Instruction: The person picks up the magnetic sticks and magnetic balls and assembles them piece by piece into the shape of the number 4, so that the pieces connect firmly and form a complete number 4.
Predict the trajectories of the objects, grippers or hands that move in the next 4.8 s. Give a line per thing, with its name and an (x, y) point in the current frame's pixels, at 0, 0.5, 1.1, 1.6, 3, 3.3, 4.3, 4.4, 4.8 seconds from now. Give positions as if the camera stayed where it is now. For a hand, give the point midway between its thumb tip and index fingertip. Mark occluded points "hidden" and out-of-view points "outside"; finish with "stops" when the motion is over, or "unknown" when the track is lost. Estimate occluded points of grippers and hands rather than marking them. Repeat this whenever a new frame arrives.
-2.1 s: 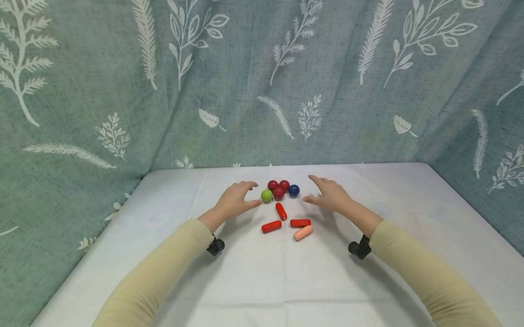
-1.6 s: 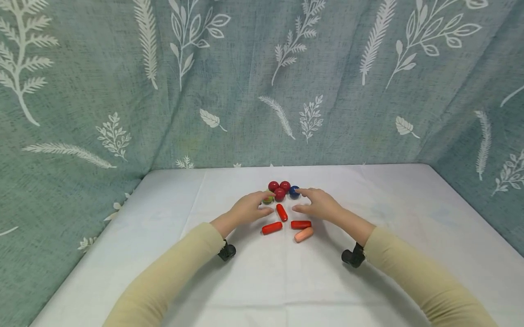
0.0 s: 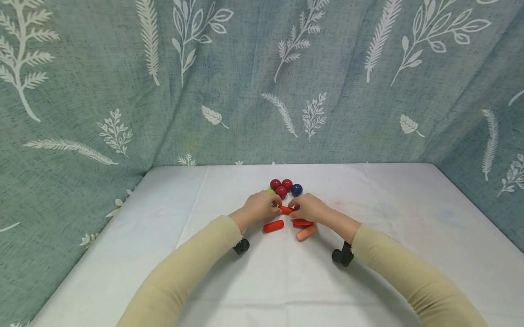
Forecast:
green magnetic ball: (270, 193) (270, 193) (270, 193) (270, 196) (273, 207) stops
left hand: (271, 210) (272, 211) (261, 191) (262, 197) (265, 208) stops
right hand: (279, 212) (282, 211) (282, 210) (282, 210) (282, 209) (282, 208) (288, 186) stops

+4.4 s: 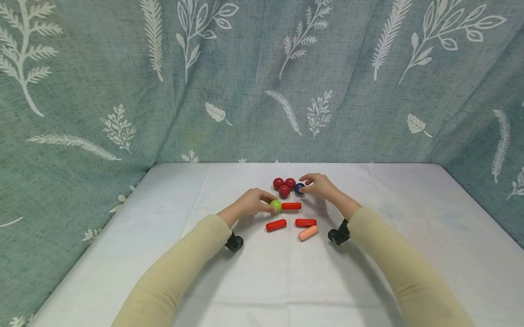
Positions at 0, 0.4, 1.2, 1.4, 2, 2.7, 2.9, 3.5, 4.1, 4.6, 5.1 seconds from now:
red magnetic stick: (292, 206) (291, 206) (292, 206) (291, 206) (292, 206) (292, 206) (290, 205) (289, 207) (271, 210) (266, 209) (263, 209)
green magnetic ball: (276, 206) (276, 206) (276, 206) (276, 206) (276, 206) (276, 207) (275, 209) (274, 213) (257, 219) (258, 222) (260, 224)
blue magnetic ball: (300, 189) (300, 189) (303, 196) (307, 200) (308, 205) (308, 204) (305, 204) (303, 203) (283, 203) (271, 198) (265, 198)
left hand: (268, 205) (268, 206) (268, 206) (268, 206) (268, 206) (268, 206) (267, 209) (265, 211) (250, 219) (250, 222) (253, 224)
right hand: (290, 185) (288, 187) (291, 195) (296, 199) (298, 204) (297, 203) (296, 202) (296, 201) (288, 206) (272, 218) (269, 223)

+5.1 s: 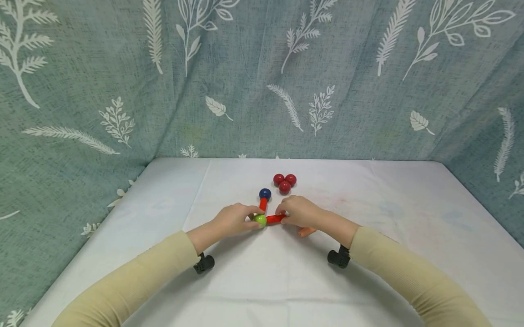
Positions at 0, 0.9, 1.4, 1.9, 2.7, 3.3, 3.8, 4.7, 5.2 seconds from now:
red magnetic stick: (264, 205) (261, 205) (264, 204) (263, 204) (257, 205) (254, 204) (253, 204) stops
green magnetic ball: (260, 221) (261, 221) (264, 220) (264, 220) (257, 221) (253, 219) stops
blue magnetic ball: (265, 194) (260, 194) (263, 194) (263, 194) (257, 194) (254, 192) (254, 193) (250, 191) (249, 190)
dark red magnetic ball: (284, 187) (284, 187) (284, 187) (284, 187) (284, 187) (284, 187) (285, 190) (286, 207) (285, 213)
left hand: (253, 221) (255, 222) (257, 223) (258, 222) (251, 220) (246, 219) (246, 219) (244, 217) (243, 216)
right hand: (270, 220) (271, 221) (273, 222) (273, 221) (267, 219) (278, 188) (274, 190) (274, 207) (274, 214)

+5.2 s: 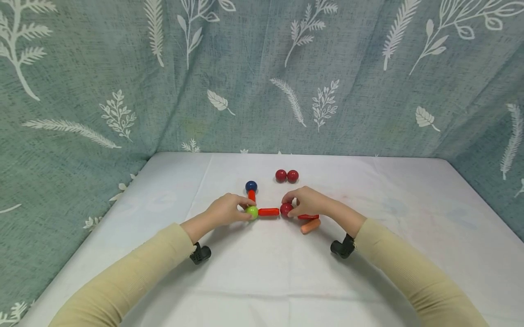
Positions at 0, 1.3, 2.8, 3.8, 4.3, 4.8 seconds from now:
red magnetic stick: (309, 217) hidden (308, 216) (313, 206) (304, 202) (296, 202)
right hand: (276, 211) (274, 212) (297, 214) (297, 204) (291, 198) (285, 198)

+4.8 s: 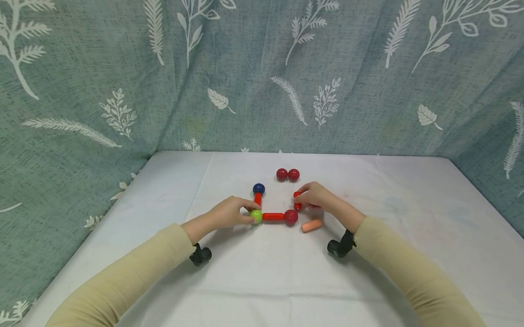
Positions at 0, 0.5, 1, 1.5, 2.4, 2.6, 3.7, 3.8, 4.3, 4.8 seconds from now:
left hand: (250, 216) (249, 216) (250, 216) (250, 216) (250, 216) (250, 216) (266, 217) stops

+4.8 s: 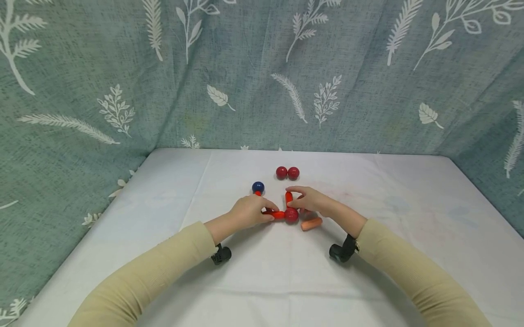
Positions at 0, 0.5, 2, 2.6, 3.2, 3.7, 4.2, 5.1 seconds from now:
peach magnetic stick: (312, 223) (312, 223) (312, 223) (315, 222) (327, 211) stops
dark red magnetic ball: (294, 174) (294, 174) (294, 174) (294, 174) (294, 174) (294, 174) (294, 174) (293, 185)
left hand: (266, 216) (266, 216) (281, 214) stops
right hand: (277, 197) (278, 197) (301, 212) (306, 221) (315, 207) (294, 175) (283, 169) (281, 183)

